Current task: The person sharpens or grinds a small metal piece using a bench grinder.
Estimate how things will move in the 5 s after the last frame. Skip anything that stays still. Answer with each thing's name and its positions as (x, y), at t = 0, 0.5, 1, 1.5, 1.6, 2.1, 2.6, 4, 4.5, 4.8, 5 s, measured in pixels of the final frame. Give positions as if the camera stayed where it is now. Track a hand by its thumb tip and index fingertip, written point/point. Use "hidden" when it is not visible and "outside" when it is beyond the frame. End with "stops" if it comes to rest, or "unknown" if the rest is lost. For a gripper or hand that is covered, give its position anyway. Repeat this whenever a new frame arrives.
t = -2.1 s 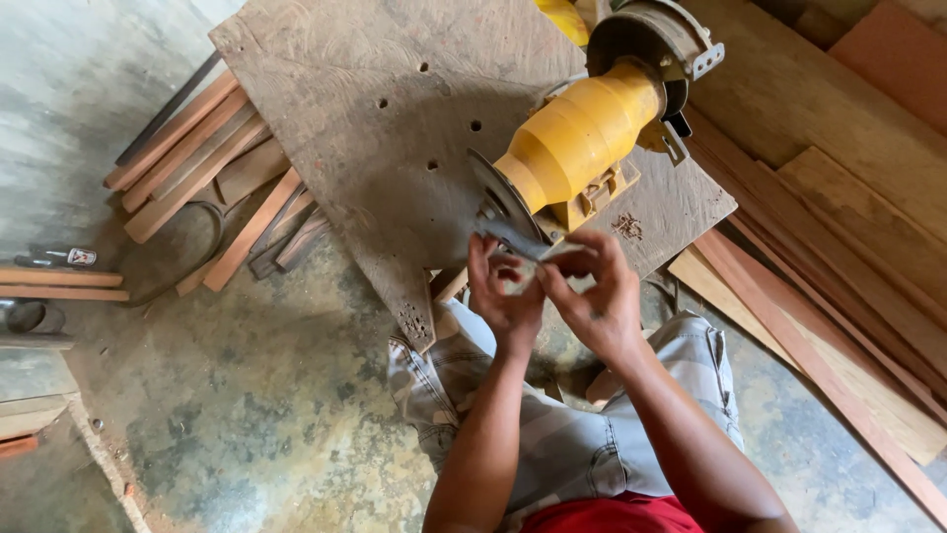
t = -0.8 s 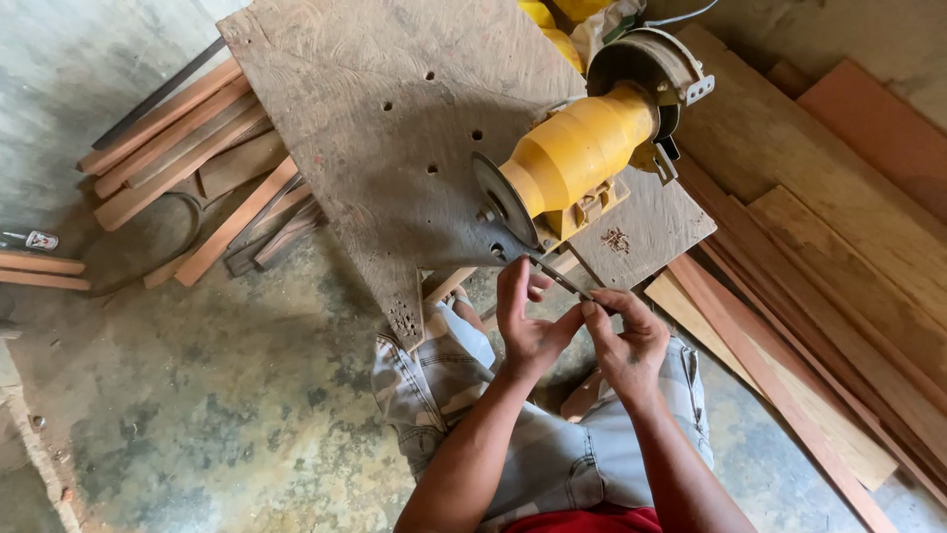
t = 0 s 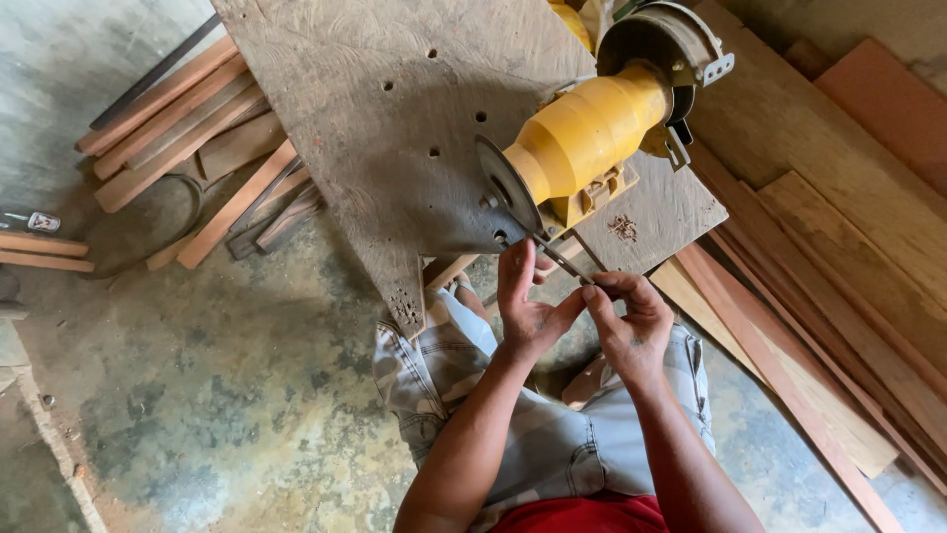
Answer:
slotted metal planer blade: (562, 262) (557, 255) (548, 246) (533, 233) (529, 232) (517, 223) (516, 223) (611, 328) (615, 337) stops
left hand: (588, 287)/(528, 235) (586, 283)/(527, 231) (578, 270)/(519, 220) (562, 257)/(506, 214) (560, 256)/(504, 210) (549, 250)/(497, 212) (543, 249)/(496, 212) (592, 375)/(627, 303) (599, 387)/(635, 311) stops
right hand: (591, 292)/(596, 280) (589, 285)/(596, 274) (579, 274)/(589, 261) (566, 257)/(577, 243) (562, 254)/(573, 240) (550, 246)/(568, 222) (544, 245)/(569, 217) (623, 330)/(616, 329) (614, 335)/(620, 341) (624, 331)/(624, 338) (628, 325)/(626, 335)

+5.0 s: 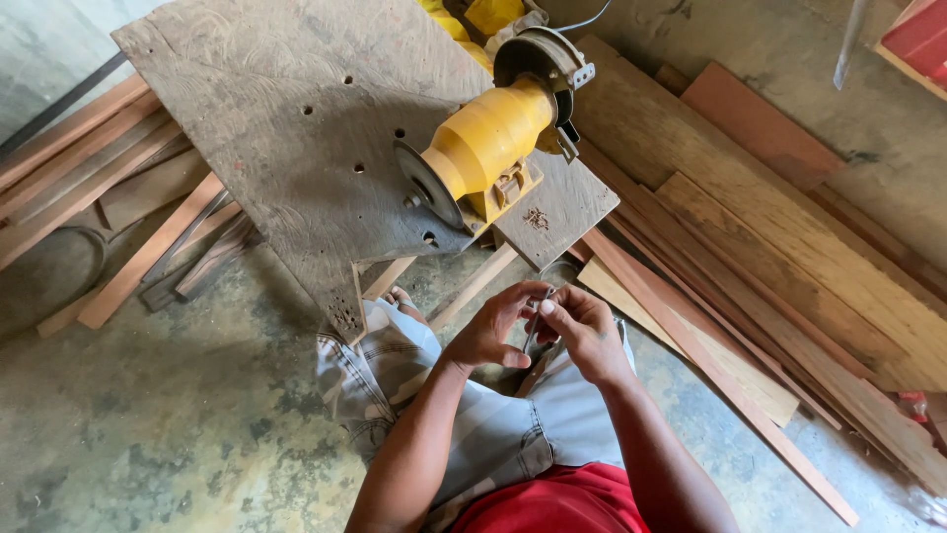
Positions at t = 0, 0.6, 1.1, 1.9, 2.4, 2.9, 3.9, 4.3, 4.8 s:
slotted metal planer blade: (537, 317) (505, 308) (503, 268) (475, 272) (477, 262) (481, 264) (484, 261) (485, 261) (477, 254)
left hand: (527, 363)/(551, 288) (472, 329)/(524, 289) (481, 290)/(464, 247) (493, 292)/(438, 247) (490, 283)/(445, 238) (494, 280)/(447, 237) (496, 277)/(455, 232) (495, 278)/(455, 233) (492, 272)/(449, 227)
right hand: (547, 304)/(548, 315) (553, 301)/(562, 282) (531, 291)/(531, 280) (504, 295)/(496, 280) (508, 287)/(500, 281) (511, 285)/(504, 280) (512, 284)/(505, 281) (511, 283)/(504, 281) (508, 277)/(503, 277)

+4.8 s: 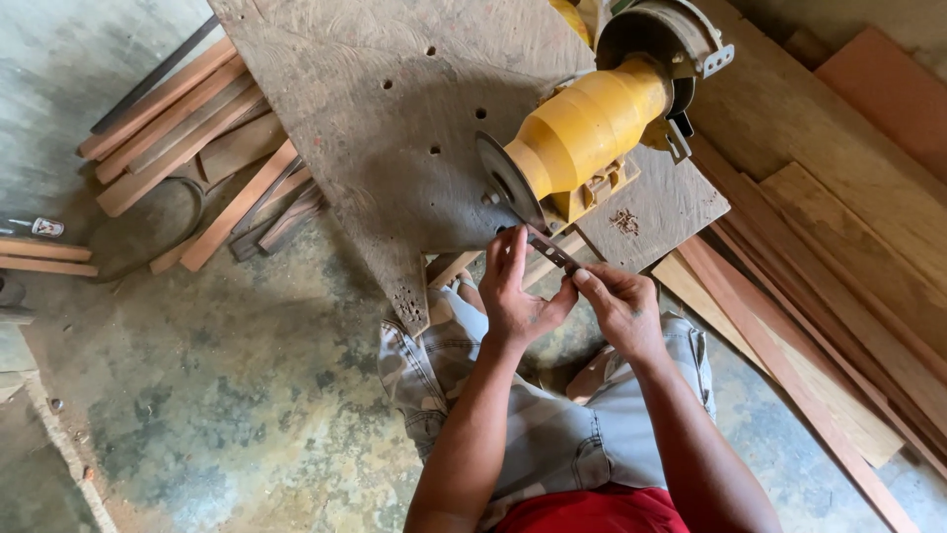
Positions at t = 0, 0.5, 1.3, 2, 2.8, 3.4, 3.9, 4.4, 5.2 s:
slotted metal planer blade: (550, 250) (544, 241) (519, 227) (509, 223) (515, 228) (543, 246) (560, 263) (557, 259) (552, 252)
left hand: (567, 274)/(524, 223) (559, 266)/(517, 215) (543, 253)/(495, 204) (535, 245)/(479, 198) (540, 252)/(487, 204) (560, 272)/(517, 220) (577, 287)/(534, 232) (574, 286)/(532, 230) (569, 279)/(528, 227)
right hand: (582, 276)/(576, 274) (572, 266)/(567, 264) (553, 249)/(546, 251) (540, 241)/(543, 215) (547, 251)/(549, 227) (571, 272)/(567, 257) (588, 290)/(579, 276) (586, 288)/(578, 273) (582, 280)/(575, 273)

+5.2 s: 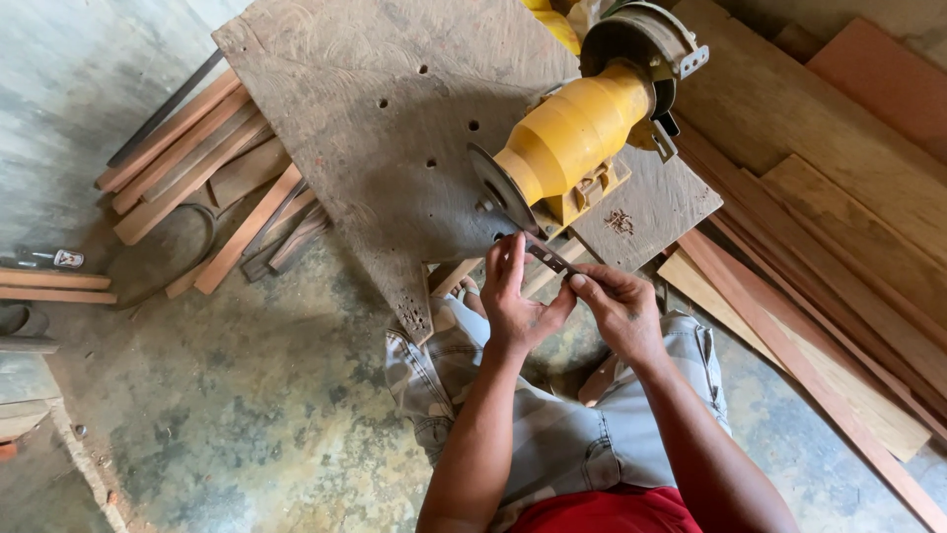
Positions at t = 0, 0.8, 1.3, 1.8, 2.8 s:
slotted metal planer blade: (547, 255) (527, 239) (511, 232) (563, 309) (628, 330)
left hand: (565, 280)/(521, 230) (546, 261)/(500, 215) (538, 252)/(483, 208) (555, 352)/(572, 271) (605, 370)/(642, 295)
right hand: (579, 281)/(572, 274) (558, 260)/(553, 258) (543, 246)/(541, 245) (594, 311)/(579, 315) (622, 349)/(627, 345)

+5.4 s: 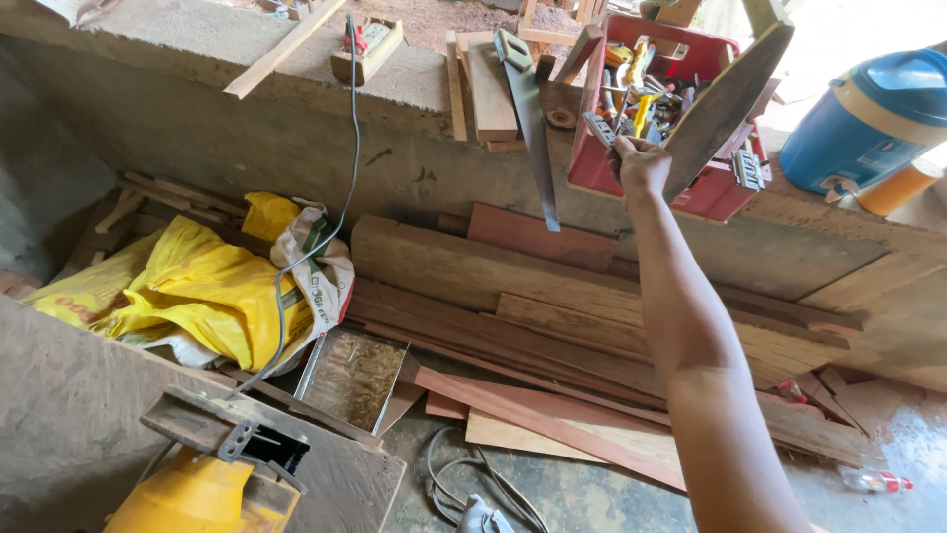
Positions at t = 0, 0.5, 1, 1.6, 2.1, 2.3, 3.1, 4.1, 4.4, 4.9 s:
slotted metal planer blade: (750, 169) (750, 169) (769, 170) outside outside outside outside outside outside outside
slotted metal planer blade: (743, 170) (743, 170) (771, 173) outside outside outside outside outside outside hidden
right hand: (617, 134)/(613, 138) (748, 167)/(730, 178) (763, 184)/(766, 178) outside outside outside outside outside outside outside

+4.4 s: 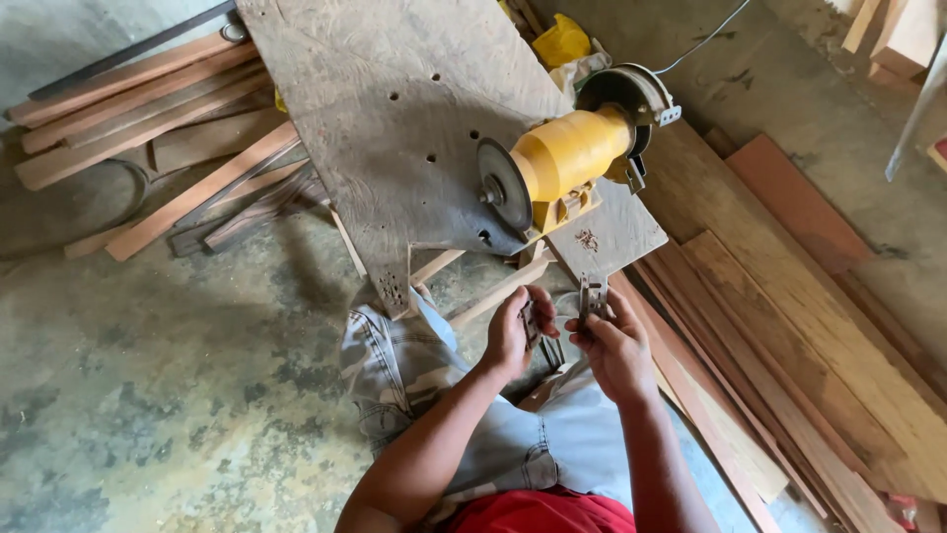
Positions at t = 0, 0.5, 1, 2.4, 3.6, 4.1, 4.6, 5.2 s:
slotted metal planer blade: (593, 301) (575, 288) (530, 273) (538, 256) (514, 226) (510, 225) (511, 226) (532, 250)
left hand: (518, 287)/(544, 298) (564, 332)/(539, 270) (542, 301)/(505, 244) (553, 280)/(519, 224) (534, 246)/(494, 205) (530, 244)/(492, 203) (531, 244)/(492, 203) (548, 268)/(512, 220)
right hand: (595, 316)/(593, 285) (577, 306)/(576, 288) (540, 287)/(543, 269) (563, 280)/(555, 279) (539, 247)/(538, 236) (534, 243)/(535, 231) (535, 243)/(536, 233) (552, 271)/(548, 258)

